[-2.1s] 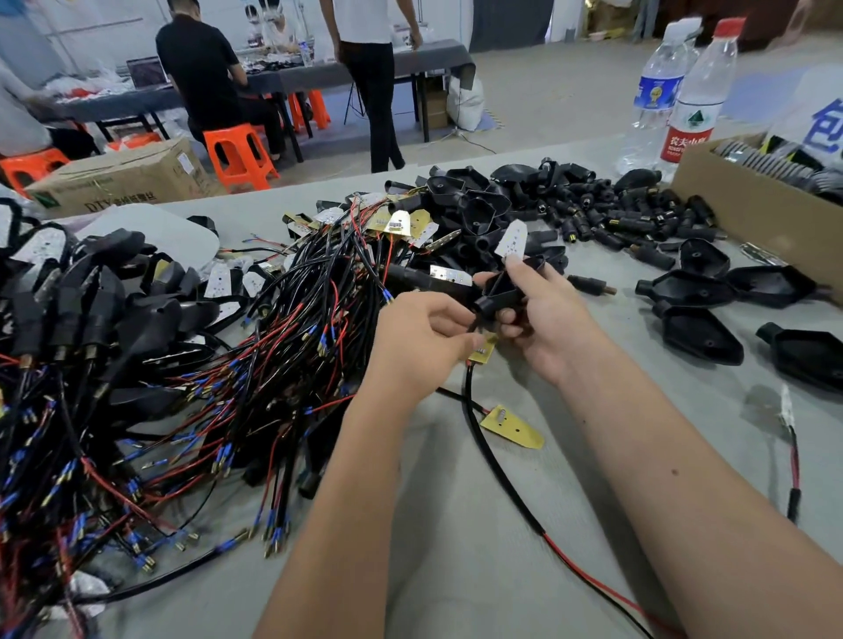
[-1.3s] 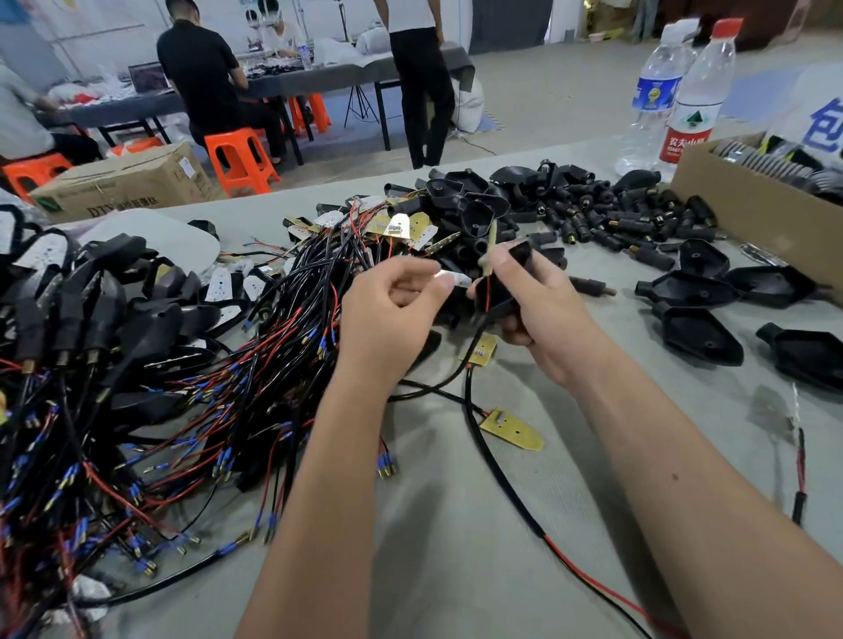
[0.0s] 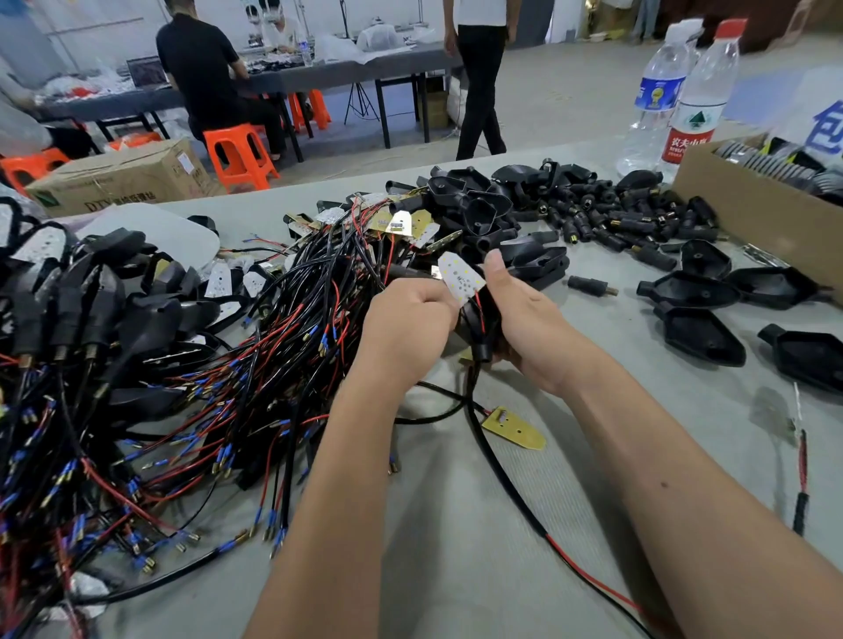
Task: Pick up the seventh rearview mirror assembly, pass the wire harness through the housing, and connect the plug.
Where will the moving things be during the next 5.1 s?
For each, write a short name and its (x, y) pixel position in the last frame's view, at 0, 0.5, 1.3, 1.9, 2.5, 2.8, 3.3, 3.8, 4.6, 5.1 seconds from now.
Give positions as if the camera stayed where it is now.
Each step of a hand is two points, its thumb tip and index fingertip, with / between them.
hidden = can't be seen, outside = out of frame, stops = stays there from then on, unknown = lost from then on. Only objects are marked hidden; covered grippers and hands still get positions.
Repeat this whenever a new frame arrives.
black mirror housing: (482, 320) (535, 296) (510, 299) (525, 305) (528, 309) (514, 301) (517, 299) (506, 296) (525, 294) (544, 320)
wire harness with white LED board: (460, 277) (555, 267) (512, 291) (521, 298) (524, 306) (511, 298) (517, 291) (506, 292) (521, 290) (545, 316)
left hand: (441, 317)/(436, 334) (476, 357)/(463, 368) (486, 322)/(480, 317) (488, 324)/(489, 304) (500, 322)/(491, 313) (486, 320)/(476, 313) (476, 318)/(473, 310) (472, 316)/(466, 313) (481, 313)/(474, 320) (368, 360)/(367, 366)
right hand: (487, 246)/(446, 292) (542, 273)/(539, 252) (520, 277)/(513, 269) (531, 285)/(534, 280) (530, 289)/(544, 283) (520, 285)/(535, 285) (532, 269)/(531, 284) (523, 268)/(523, 284) (526, 277)/(526, 286) (543, 301)/(570, 285)

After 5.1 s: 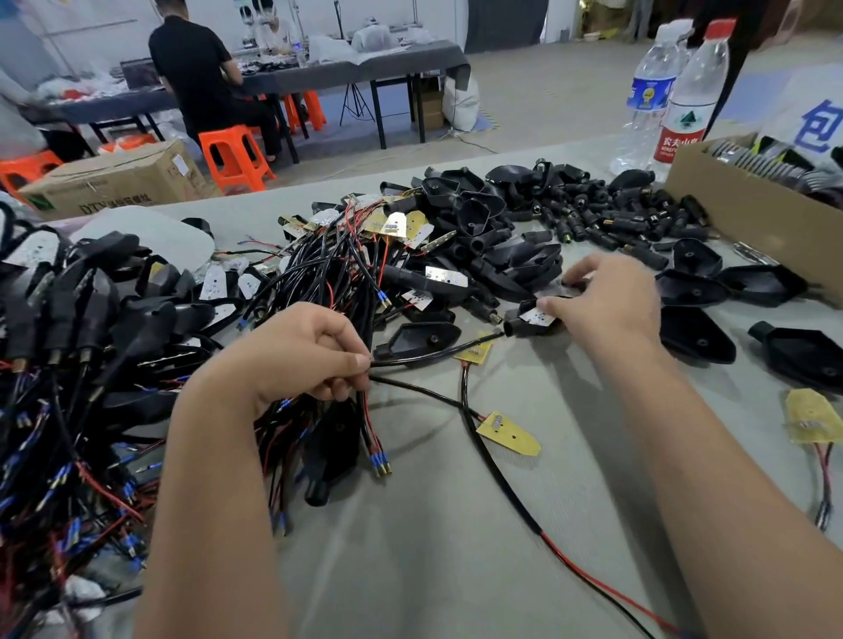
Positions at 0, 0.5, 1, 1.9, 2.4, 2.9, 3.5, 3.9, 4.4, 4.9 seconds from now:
black mirror housing: (537, 320) (549, 302) (549, 302) (549, 302) (549, 332) (544, 332) (536, 342) (542, 338) (534, 336) (518, 323)
wire harness with white LED board: (537, 316) (538, 302) (553, 291) (589, 305) (542, 315) (539, 326) (522, 334) (527, 328) (533, 340) (518, 324)
left hand: (362, 362)/(361, 368) (352, 340)/(357, 342) (349, 338)/(351, 347) (298, 266)/(300, 263) (295, 272)/(299, 266) (291, 269)/(292, 261) (489, 337)/(495, 309) (503, 333)/(508, 318) (524, 349)/(507, 319) (507, 324)/(488, 310)
right hand: (536, 301)/(562, 285) (418, 348)/(417, 349) (449, 340)/(458, 351) (471, 321)/(466, 335) (538, 301)/(524, 306) (522, 307)/(529, 320) (529, 324)/(523, 323) (516, 313)/(519, 312) (517, 329)/(533, 310) (538, 308)/(547, 319)

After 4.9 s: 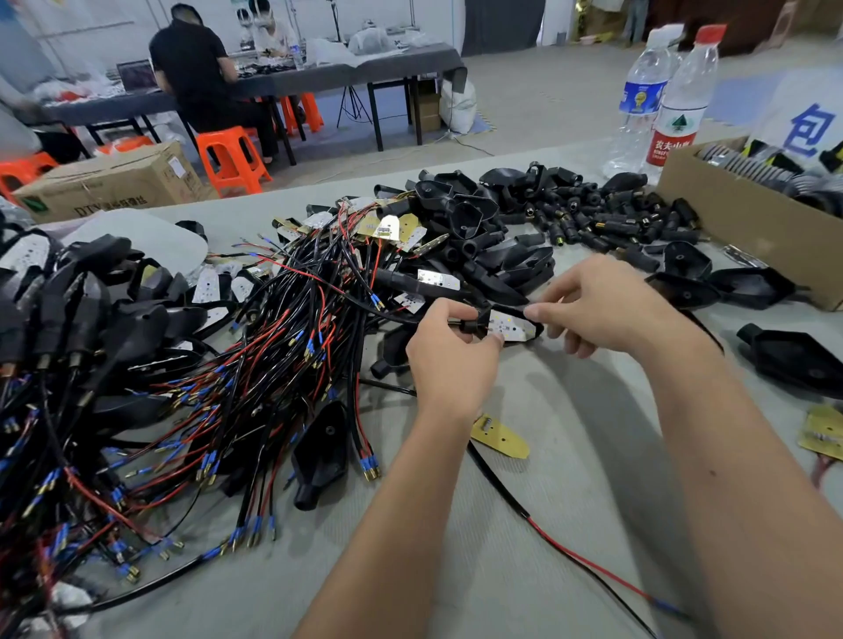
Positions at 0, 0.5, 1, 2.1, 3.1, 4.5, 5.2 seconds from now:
black mirror housing: (508, 325) (500, 329) (506, 361) (542, 439) stops
wire harness with white LED board: (510, 327) (499, 327) (506, 360) (534, 420) (565, 427) (565, 428) (571, 434)
black rubber stem plug: hidden hidden hidden (533, 282) (476, 300) (476, 289) (472, 292)
left hand: (499, 327)/(480, 312) (468, 330)/(463, 312) (398, 300)/(391, 269) (283, 262)/(304, 253) (430, 312)/(435, 310) (422, 317)/(421, 305) (425, 317)/(432, 302)
right hand: (529, 310)/(539, 322) (515, 328)/(530, 322) (519, 375)/(536, 377) (533, 299)/(522, 270) (479, 284)/(471, 301) (475, 270)/(481, 283) (469, 282)/(466, 289)

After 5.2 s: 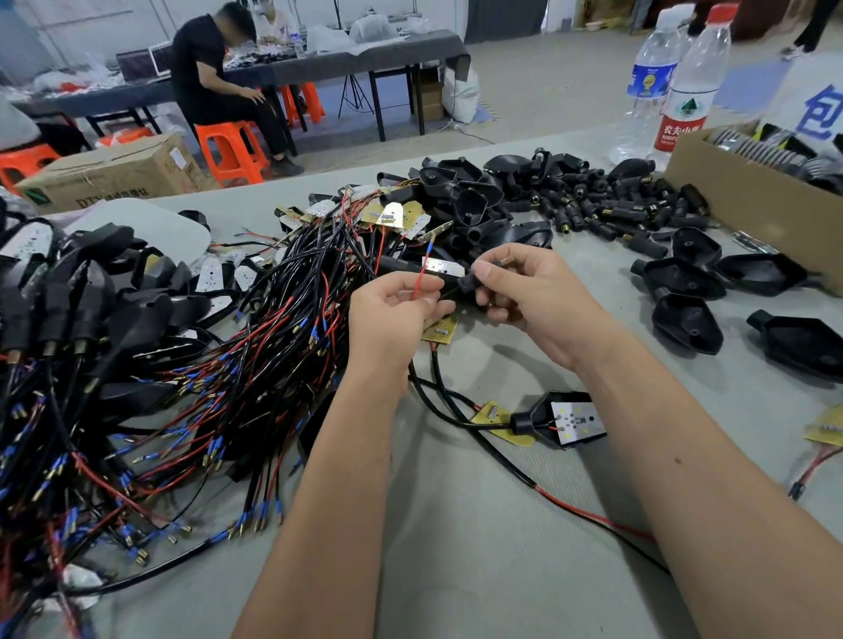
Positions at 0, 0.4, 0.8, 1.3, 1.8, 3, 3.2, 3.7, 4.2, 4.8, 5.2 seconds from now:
black rubber stem plug: (477, 279) (471, 270) (494, 252) (478, 262) (499, 248) (482, 260) (480, 259) (482, 256) (476, 258) stops
left hand: (429, 305)/(437, 289) (439, 290)/(432, 299) (434, 302)/(431, 295) (453, 290)/(438, 299) (452, 308)/(445, 300) (435, 290)/(442, 295) (439, 295)/(445, 297) (443, 284)/(450, 290) (444, 285)/(452, 287) (432, 285)/(440, 275) (439, 273)/(431, 281)
right hand: (474, 269)/(472, 276) (473, 274)/(464, 265) (492, 251)/(485, 245) (476, 259)/(467, 256) (499, 238)/(489, 236) (483, 248)/(471, 251) (484, 244)/(469, 251) (484, 240)/(465, 245) (478, 242)/(463, 246) (472, 250)/(457, 249) (470, 253)/(460, 249)

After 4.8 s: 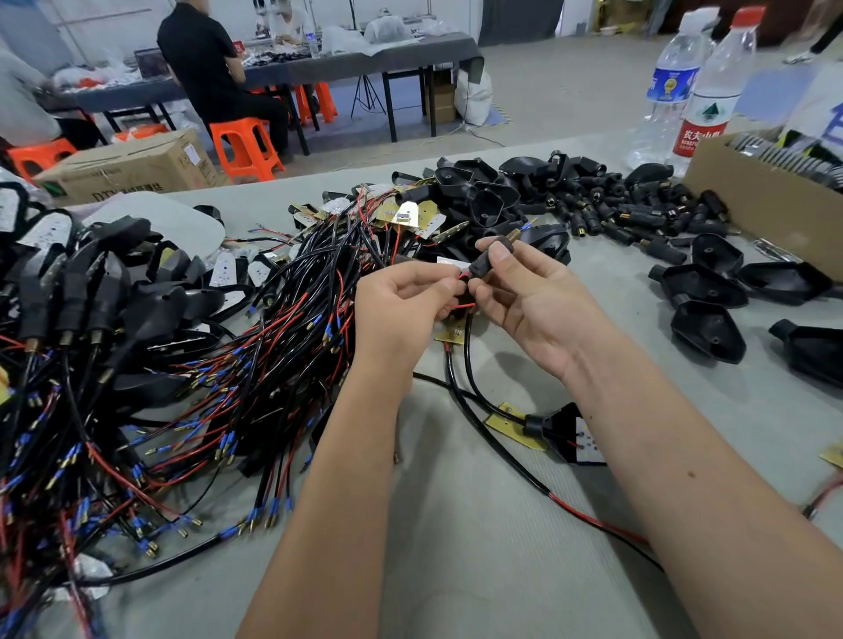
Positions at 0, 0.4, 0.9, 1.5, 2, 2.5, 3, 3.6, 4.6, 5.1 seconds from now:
wire harness with white LED board: (587, 441) (586, 443) (587, 441) (591, 445) (595, 453) (627, 470) (624, 480) (618, 480) (610, 470) (600, 458)
black rubber stem plug: (490, 258) (489, 261) (492, 260) (486, 265) (461, 297) (453, 302) (459, 300) (447, 314) (447, 317) (499, 254)
left hand: (448, 285)/(456, 274) (456, 272)/(447, 281) (455, 291)/(464, 278) (462, 295)/(472, 291) (455, 259)/(459, 254) (419, 242)/(424, 249) (429, 242)/(430, 251) (433, 248)/(433, 259) (412, 236)/(416, 247) (475, 318)/(475, 322)
right hand: (490, 250)/(475, 248) (487, 253)/(477, 249) (492, 250)/(479, 249) (481, 258)/(469, 258) (447, 291)/(431, 286) (443, 316)/(461, 330) (436, 330)/(481, 314) (430, 345)/(472, 328) (440, 291)/(431, 310) (507, 231)/(498, 246)

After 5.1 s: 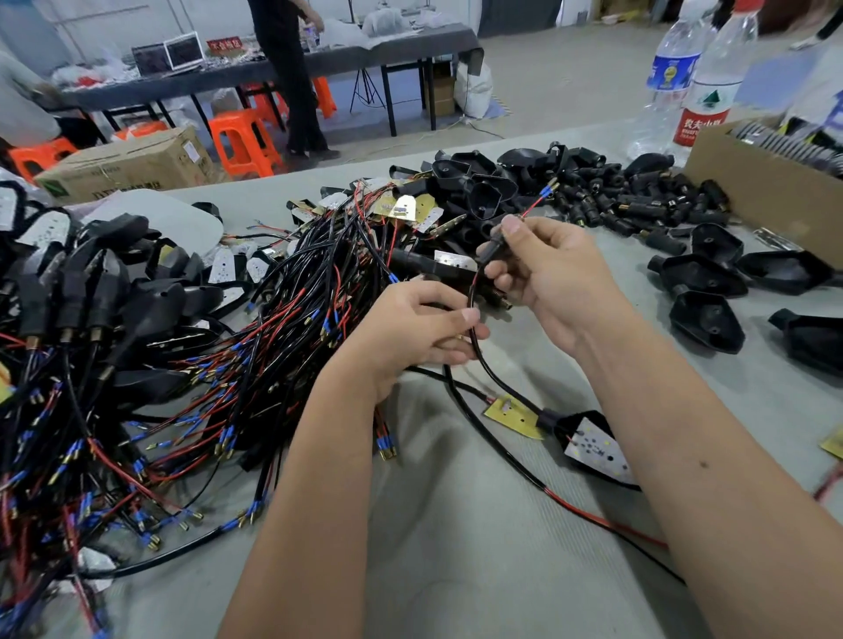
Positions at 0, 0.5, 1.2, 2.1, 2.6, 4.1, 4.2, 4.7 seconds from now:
black mirror housing: (590, 445) (590, 445) (590, 445) (590, 445) (590, 445) (487, 419) (418, 416) (436, 401)
wire harness with white LED board: (598, 449) (531, 448) (513, 436) (528, 452) (537, 461) (488, 422) (420, 409) (448, 399)
black rubber stem plug: (495, 246) (501, 248) (502, 249) (491, 261) (491, 259) (509, 266) (509, 266) (504, 279)
left hand: (472, 311)/(472, 315) (462, 286)/(476, 285) (461, 265)/(475, 268) (471, 282)/(471, 278) (472, 281)/(477, 286) (480, 314)/(481, 314) (475, 310)/(480, 313) (476, 305)/(476, 307)
right hand: (504, 223)/(494, 239) (513, 223)/(501, 238) (516, 233)/(505, 246) (499, 242)/(476, 259) (503, 233)/(477, 246) (535, 228)/(526, 236) (540, 225)/(530, 234) (565, 219)/(555, 230)

